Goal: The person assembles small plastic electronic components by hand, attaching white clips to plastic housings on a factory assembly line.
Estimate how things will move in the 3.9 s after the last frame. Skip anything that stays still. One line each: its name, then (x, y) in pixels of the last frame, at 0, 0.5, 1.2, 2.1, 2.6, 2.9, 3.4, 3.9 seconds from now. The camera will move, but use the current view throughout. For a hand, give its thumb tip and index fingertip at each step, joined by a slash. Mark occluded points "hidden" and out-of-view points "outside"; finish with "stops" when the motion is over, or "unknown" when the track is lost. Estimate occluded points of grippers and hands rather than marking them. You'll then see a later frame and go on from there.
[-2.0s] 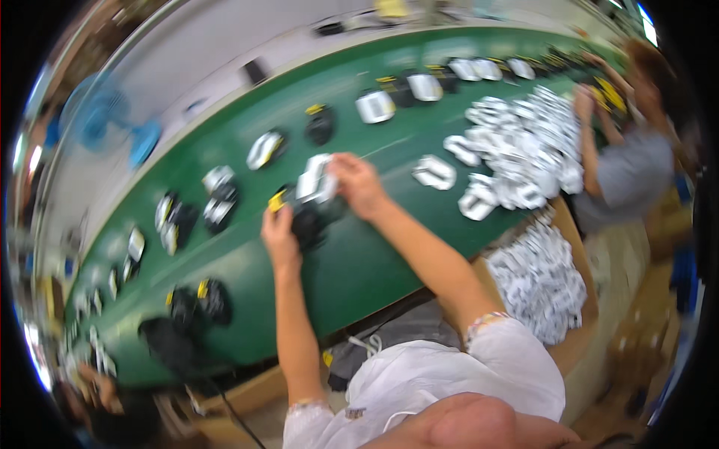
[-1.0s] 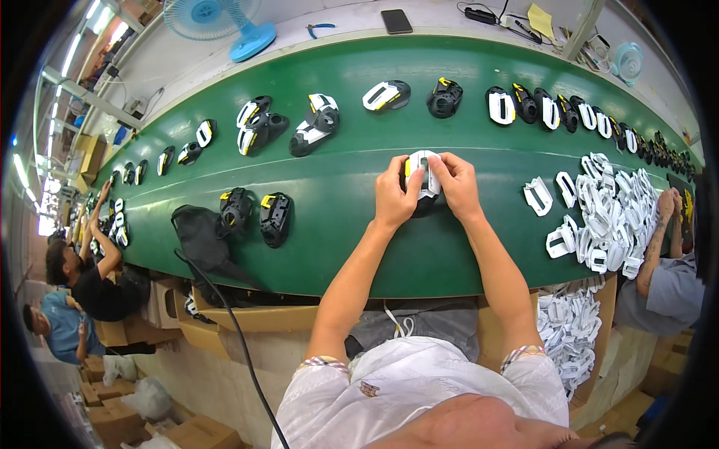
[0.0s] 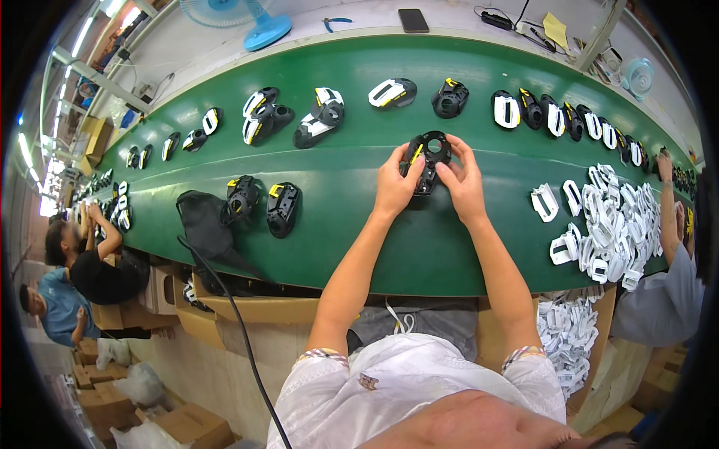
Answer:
black plastic housing with yellow tab: (428, 161) (422, 168) (424, 172) (426, 176) (428, 179) (410, 167) (396, 91) (396, 91)
left hand: (424, 159)/(419, 156) (410, 147)/(415, 161) (403, 153)/(403, 152) (411, 153)/(401, 151) (413, 156)/(404, 155) (397, 151)/(401, 145) (390, 141)/(391, 128) (425, 150)/(427, 140)
right hand: (441, 169)/(451, 138) (433, 167)/(433, 156) (433, 171)/(438, 156) (428, 178)/(436, 157) (427, 180)/(434, 156) (426, 169)/(431, 147) (422, 175)/(424, 155) (540, 204)/(539, 179)

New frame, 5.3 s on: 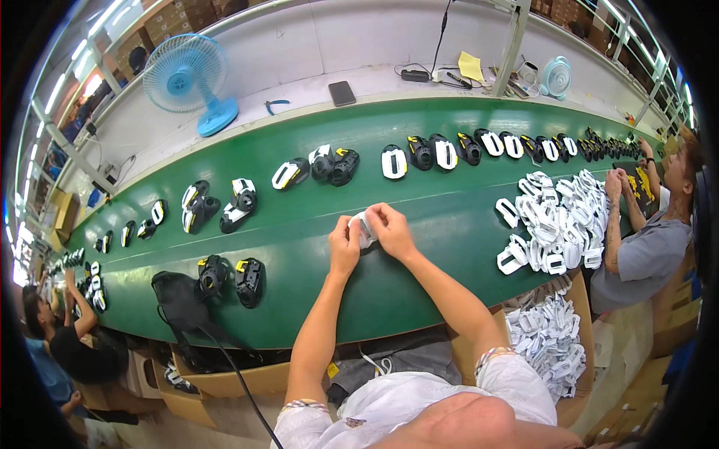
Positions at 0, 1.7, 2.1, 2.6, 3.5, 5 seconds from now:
white plastic clip: (363, 229) (373, 235) stops
left hand: (359, 220)/(363, 224) (370, 222)/(374, 236) (371, 221)/(376, 235) (380, 229)/(381, 240) (372, 227)/(375, 233) (373, 226)/(376, 233)
right hand: (372, 213)/(371, 215) (383, 220)/(384, 232) (386, 218)/(388, 231) (390, 218)/(391, 236) (387, 222)/(389, 237) (386, 225)/(389, 238)

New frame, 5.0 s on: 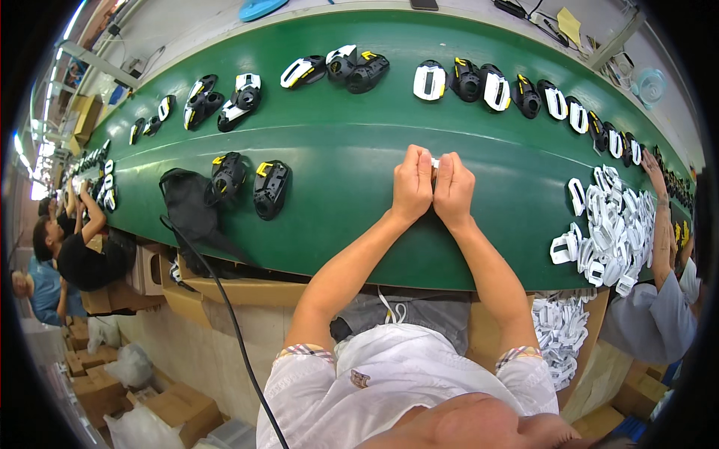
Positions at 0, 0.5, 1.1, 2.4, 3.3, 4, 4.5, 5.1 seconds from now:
black plastic housing with yellow tab: (367, 72) (367, 72) (361, 71) (427, 161) (424, 145) (438, 154) (434, 157) (369, 85)
white plastic clip: (435, 169) (436, 166) (434, 159) (433, 148) hidden hidden hidden hidden
left hand: (431, 152)/(431, 162) (431, 150)/(432, 159) (382, 73)/(349, 48) (436, 138)/(432, 131) (419, 127)/(427, 133) (424, 132)/(418, 126) (414, 132)/(414, 130) (355, 76)/(342, 68)
right hand: (447, 157)/(444, 171) (447, 154)/(445, 166) (434, 146)/(438, 144) (448, 144)/(443, 137) (448, 153)/(450, 127) (436, 155)/(444, 139) (433, 156)/(443, 152) (423, 150)/(436, 129)

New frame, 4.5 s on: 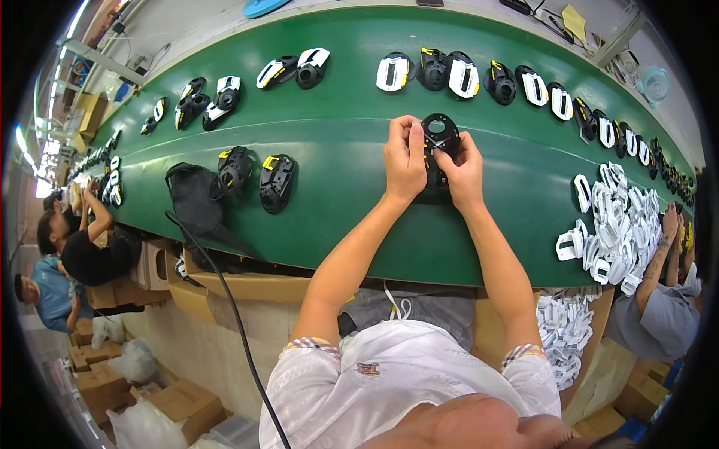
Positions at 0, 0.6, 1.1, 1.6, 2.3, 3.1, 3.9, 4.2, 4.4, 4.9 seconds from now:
black plastic housing with yellow tab: (438, 150) (382, 79) (388, 90) (324, 73) stops
white plastic clip: (583, 192) (583, 192) (583, 192) (548, 165) (445, 144) (431, 161) (428, 152) (427, 152) (432, 152) (432, 146)
left hand: (418, 126)/(419, 125) (360, 70)/(347, 63) (362, 105)/(364, 88) (440, 153)/(439, 139) (441, 148)/(431, 125) (431, 132)/(428, 148) (425, 137)/(425, 150) (425, 135)/(424, 150) (426, 137)/(428, 152) (432, 142)/(429, 153)
right hand: (438, 150)/(448, 147) (428, 145)/(442, 123) (521, 168)/(527, 152) (549, 171)/(549, 154) (442, 136)/(449, 122) (438, 139)/(439, 148) (438, 140)/(437, 154) (436, 143)/(436, 155) (442, 143)/(440, 156) (445, 136)/(441, 154)

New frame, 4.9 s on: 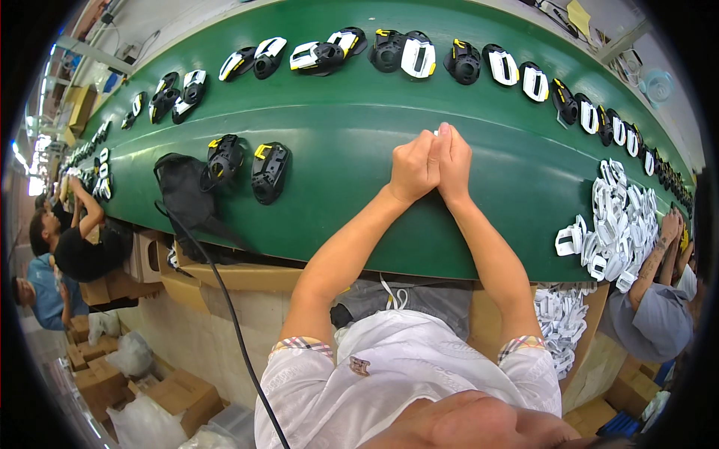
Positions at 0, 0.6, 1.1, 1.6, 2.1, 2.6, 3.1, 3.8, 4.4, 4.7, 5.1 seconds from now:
black plastic housing with yellow tab: (388, 51) (388, 51) (388, 51) (388, 51) (388, 51) (388, 51) (388, 51) (354, 46) (385, 123) (411, 117) (415, 128)
white plastic clip: (436, 137) (434, 144) (434, 145) (433, 143) (436, 147) (435, 144) (429, 153) (417, 155) (434, 146) (462, 132) (458, 136)
left hand: (434, 133)/(431, 143) (431, 130)/(428, 143) (431, 131)/(429, 146) (429, 128)/(427, 144) (431, 128)/(431, 143) (434, 130)/(431, 144) (424, 110)/(422, 127) (368, 48)/(334, 46) (402, 117)/(383, 101) (425, 109)/(410, 96) (425, 110)/(420, 101)
right hand: (447, 126)/(442, 144) (442, 132)/(439, 149) (447, 132)/(442, 152) (442, 131)/(439, 149) (449, 134)/(444, 153) (448, 130)/(442, 149) (448, 127)/(439, 146) (433, 125)/(428, 144) (457, 113)/(448, 135) (487, 106)/(478, 125) (487, 107)/(479, 127)

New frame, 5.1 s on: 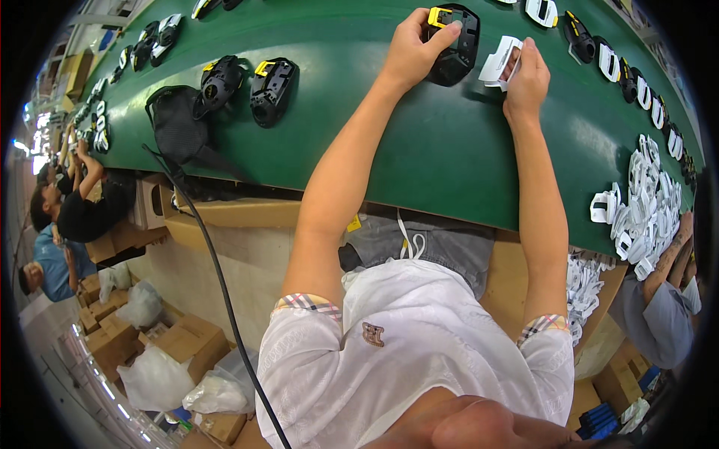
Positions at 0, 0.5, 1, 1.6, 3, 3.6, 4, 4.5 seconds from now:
black plastic housing with yellow tab: (452, 45) (464, 61) (497, 63) (476, 52) (465, 34) (480, 48) stops
white plastic clip: (501, 63) (495, 68) (488, 70) (474, 59) hidden hidden hidden hidden
left hand: (461, 30)/(455, 21) (470, 41)/(470, 40) (478, 48)/(486, 56) (474, 51)/(464, 45) (444, 26)/(437, 18) (452, 36)/(451, 31) (453, 32)/(446, 30) (452, 28)/(447, 24)
right hand: (533, 40)/(523, 60) (524, 41)/(512, 47) (520, 48)/(510, 50) (479, 64)/(475, 45) (467, 60)/(469, 42) (466, 62)/(478, 55) (465, 61)/(478, 57) (465, 57)/(475, 47)

